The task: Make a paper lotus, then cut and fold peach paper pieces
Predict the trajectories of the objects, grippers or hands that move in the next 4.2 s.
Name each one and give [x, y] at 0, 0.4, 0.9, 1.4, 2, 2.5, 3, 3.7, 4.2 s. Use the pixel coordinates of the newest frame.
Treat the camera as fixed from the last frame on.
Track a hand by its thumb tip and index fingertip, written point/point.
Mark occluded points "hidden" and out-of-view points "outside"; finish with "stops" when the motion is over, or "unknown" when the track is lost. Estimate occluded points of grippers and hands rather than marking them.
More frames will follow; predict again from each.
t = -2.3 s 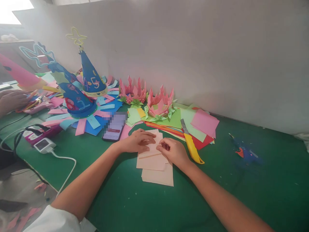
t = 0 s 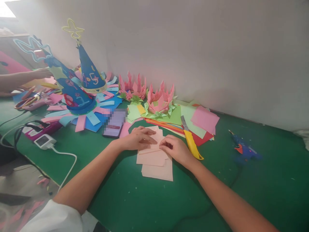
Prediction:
yellow utility knife: [191, 142] [191, 142] [191, 142] [191, 142] [190, 140] [191, 140] [183, 149] [185, 149] [186, 149]
left hand: [150, 146]/[156, 145] [150, 146]/[156, 145] [148, 144]/[156, 144] [150, 147]/[157, 145] [151, 155]/[157, 139] [149, 154]/[151, 143] [151, 155]/[154, 144] [153, 142]/[158, 144] [152, 141]/[158, 143]
right hand: [161, 146]/[161, 148] [154, 149]/[157, 153] [141, 152]/[143, 158] [163, 148]/[163, 153] [185, 144]/[189, 136] [198, 145]/[192, 136] [181, 148]/[175, 143] [178, 148]/[168, 145] [180, 148]/[168, 147]

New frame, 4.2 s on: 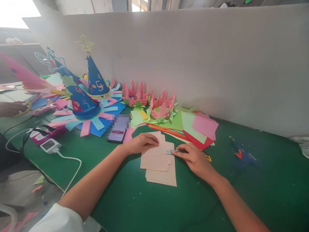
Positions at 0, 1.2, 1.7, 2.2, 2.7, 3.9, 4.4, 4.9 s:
yellow utility knife: [188, 154] [184, 155] [183, 157] [180, 159] [176, 158] [171, 159] [188, 140] [199, 147]
left hand: [155, 146]/[161, 148] [155, 145]/[160, 147] [155, 145]/[160, 147] [154, 145]/[155, 150] [154, 145]/[156, 150] [154, 147]/[156, 150] [156, 153]/[159, 148] [156, 157]/[162, 141]
right hand: [182, 153]/[171, 152] [178, 155]/[168, 153] [177, 156]/[167, 154] [174, 158]/[167, 157] [170, 159]/[163, 157] [166, 162]/[159, 159] [190, 145]/[185, 139] [170, 157]/[164, 148]

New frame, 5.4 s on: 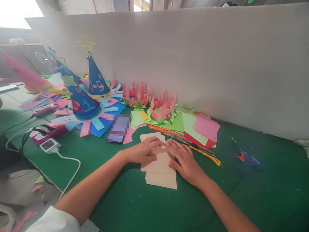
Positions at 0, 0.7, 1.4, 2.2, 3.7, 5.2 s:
small peach paper piece: [161, 151] [170, 155] [173, 147] [195, 136] [193, 135] [193, 135]
small peach paper piece: [153, 147] [153, 147] [146, 128] [138, 129] stops
peach paper sheet: [155, 165] [155, 165] [155, 165] [155, 165] [166, 156] [168, 162]
left hand: [154, 158]/[167, 146] [156, 151]/[164, 146] [142, 134]/[148, 132] [156, 148]/[155, 136] [157, 138]/[150, 134] [164, 147]/[159, 140]
right hand: [169, 160]/[166, 144] [184, 151]/[180, 153] [190, 148]/[185, 149] [200, 143]/[200, 135] [174, 148]/[173, 145] [163, 151]/[167, 155]

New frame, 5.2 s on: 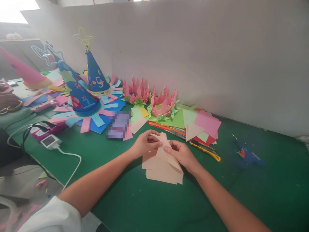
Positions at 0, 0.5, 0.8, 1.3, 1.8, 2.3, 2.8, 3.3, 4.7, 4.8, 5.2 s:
peach paper sheet: [168, 158] [167, 157] [167, 157] [167, 157] [169, 164] [169, 166] [170, 168] [170, 170] [169, 172] [169, 173] [167, 175]
left hand: [165, 143]/[159, 137] [164, 147]/[158, 138] [164, 148]/[157, 139] [165, 148]/[159, 140] [165, 153]/[167, 147] [165, 155]/[168, 152] [164, 155]/[168, 154] [167, 155]/[167, 154] [164, 158]/[170, 151] [164, 158]/[170, 151] [164, 160]/[171, 155]
right hand: [164, 148]/[167, 151] [165, 147]/[171, 150] [165, 148]/[171, 150] [165, 147]/[171, 150] [169, 141]/[169, 146] [169, 142]/[168, 146] stops

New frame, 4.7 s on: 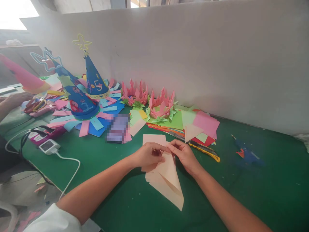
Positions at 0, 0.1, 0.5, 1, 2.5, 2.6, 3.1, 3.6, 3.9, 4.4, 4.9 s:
peach paper sheet: [168, 175] [169, 175] [167, 177] [162, 157] [159, 157] [159, 158] [160, 156] [161, 154] [162, 154] [161, 153] [157, 152]
left hand: [163, 160]/[170, 153] [163, 160]/[169, 153] [163, 162]/[170, 156] [155, 146]/[159, 140] [155, 145]/[157, 140] [154, 145]/[157, 140] [154, 146]/[156, 143] [155, 146]/[164, 144] [154, 143]/[157, 144] [151, 140]/[156, 142] [154, 145]/[157, 148]
right hand: [168, 145]/[170, 150] [168, 145]/[169, 149] [168, 145]/[170, 148] [164, 149]/[163, 146] [162, 154]/[155, 148] [163, 154]/[156, 149] [171, 154]/[180, 167] [172, 147]/[174, 156] [168, 154]/[166, 145] [176, 151]/[170, 152] [165, 158]/[163, 161]

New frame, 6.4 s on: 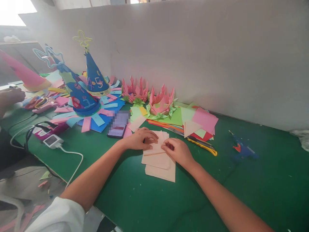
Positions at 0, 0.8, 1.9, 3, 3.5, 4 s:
right hand: [162, 146]/[165, 149] [165, 147]/[166, 149] [165, 147]/[165, 150] [164, 150]/[159, 151] [157, 150]/[159, 155] [144, 153]/[148, 158]

